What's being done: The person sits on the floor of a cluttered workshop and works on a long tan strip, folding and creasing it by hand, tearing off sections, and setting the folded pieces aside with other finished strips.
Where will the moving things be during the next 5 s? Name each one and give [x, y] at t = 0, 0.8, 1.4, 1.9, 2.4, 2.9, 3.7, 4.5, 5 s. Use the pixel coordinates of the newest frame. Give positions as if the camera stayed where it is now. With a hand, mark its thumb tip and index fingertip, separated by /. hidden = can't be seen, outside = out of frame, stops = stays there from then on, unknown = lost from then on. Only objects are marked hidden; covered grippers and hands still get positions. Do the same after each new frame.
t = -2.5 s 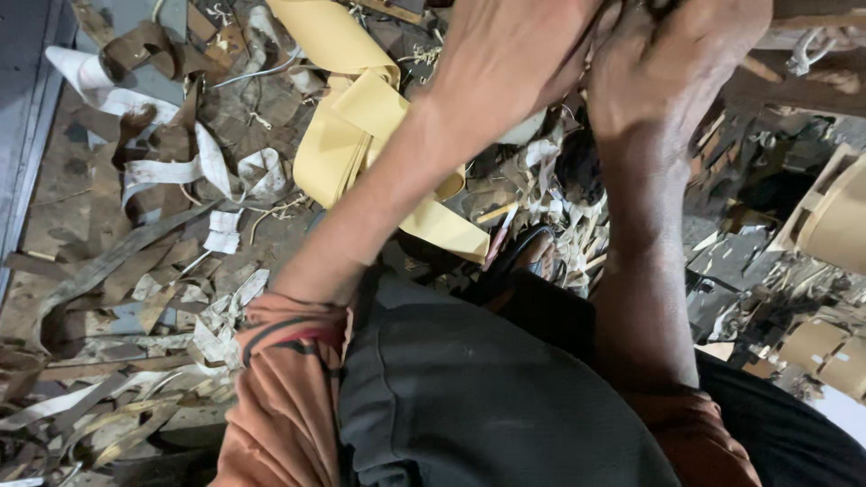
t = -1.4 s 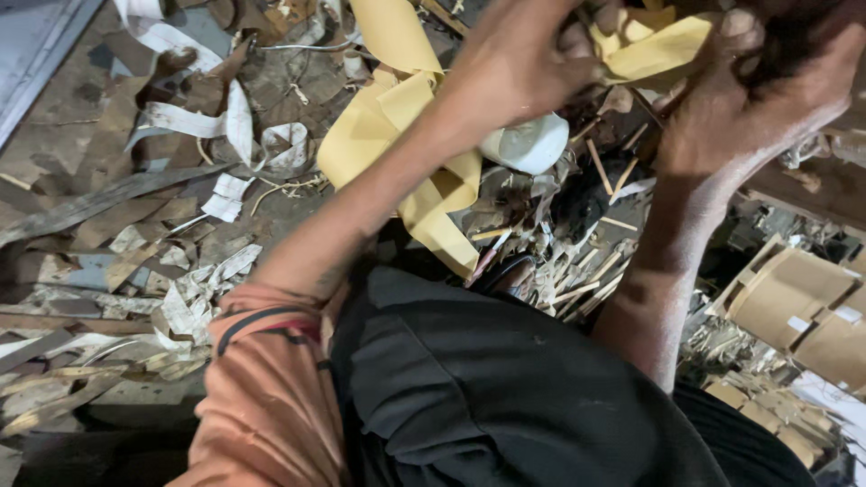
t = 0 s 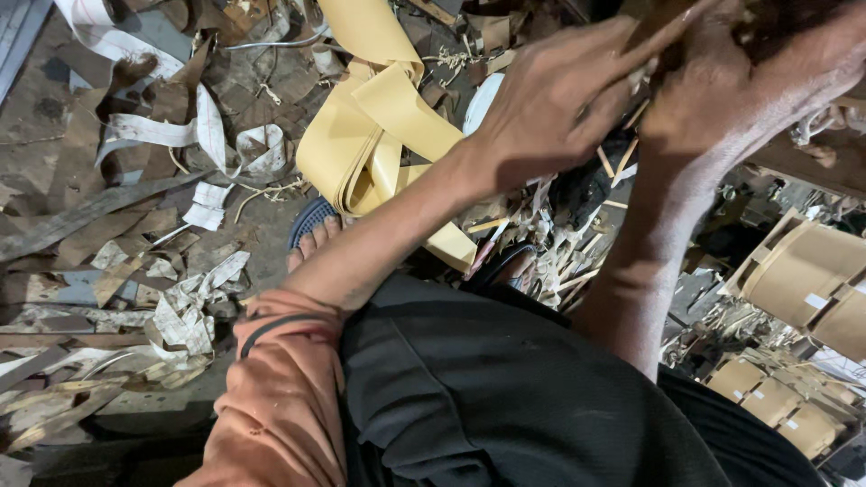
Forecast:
short tan paper strip: hidden [658, 30] hidden hidden [687, 17] [645, 31] [644, 4] [707, 15] hidden
right hand: [718, 32]/[828, 1] [709, 65]/outside [724, 108]/[841, 60] [703, 99]/[821, 22] [727, 65]/[754, 32] outside [721, 3]/outside [674, 83]/[820, 36] [566, 106]/[612, 89]

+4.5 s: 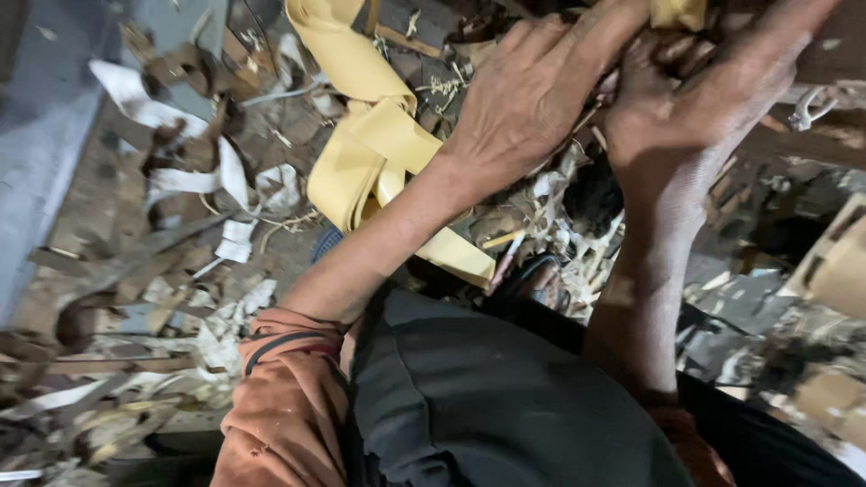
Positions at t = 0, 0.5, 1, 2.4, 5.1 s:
short tan paper strip: [677, 14] hidden hidden outside hidden
right hand: [663, 82]/[798, 17] [551, 118]/[591, 97] [556, 100]/[550, 100] [621, 39]/[660, 3] [552, 147]/[546, 127]

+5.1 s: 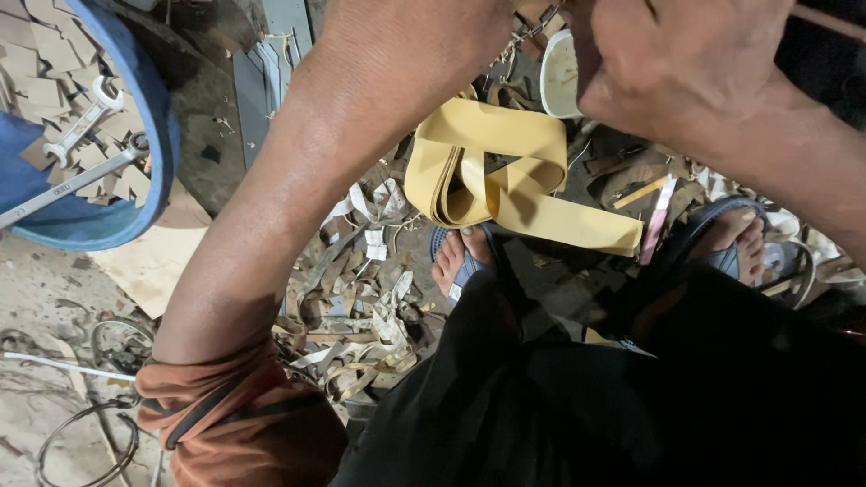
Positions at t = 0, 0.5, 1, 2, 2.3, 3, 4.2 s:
long looped tan paper strip: [487, 162] [487, 162] [487, 162] [487, 162] [487, 162] [443, 140] [527, 143]
right hand: [648, 50]/[629, 30] [638, 47]/[605, 20] [822, 220]/[781, 168] [663, 138]/[606, 67] [635, 27]/outside [657, 287]/[629, 229] [671, 188]/[693, 120]

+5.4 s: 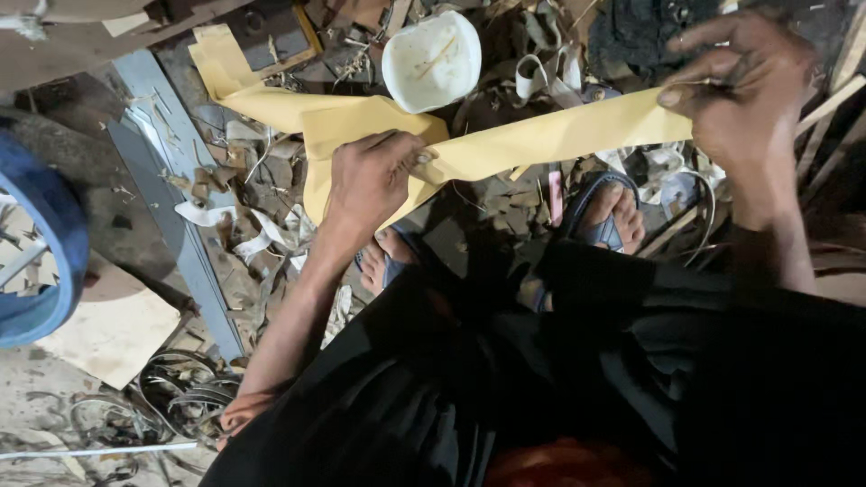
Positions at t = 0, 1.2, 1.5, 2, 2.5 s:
long looped tan paper strip: [345, 129] [325, 145] stops
short tan paper strip: hidden [539, 145] [539, 136] [510, 137] [520, 148]
left hand: [406, 162]/[417, 152] [422, 164]/[418, 157] [416, 157]/[423, 156] [448, 133]/[405, 123] [505, 134]/[467, 86]
right hand: [676, 79]/[680, 47] [661, 103]/[673, 70] [665, 107]/[686, 72] [656, 120]/[663, 69] [528, 143]/[531, 111]

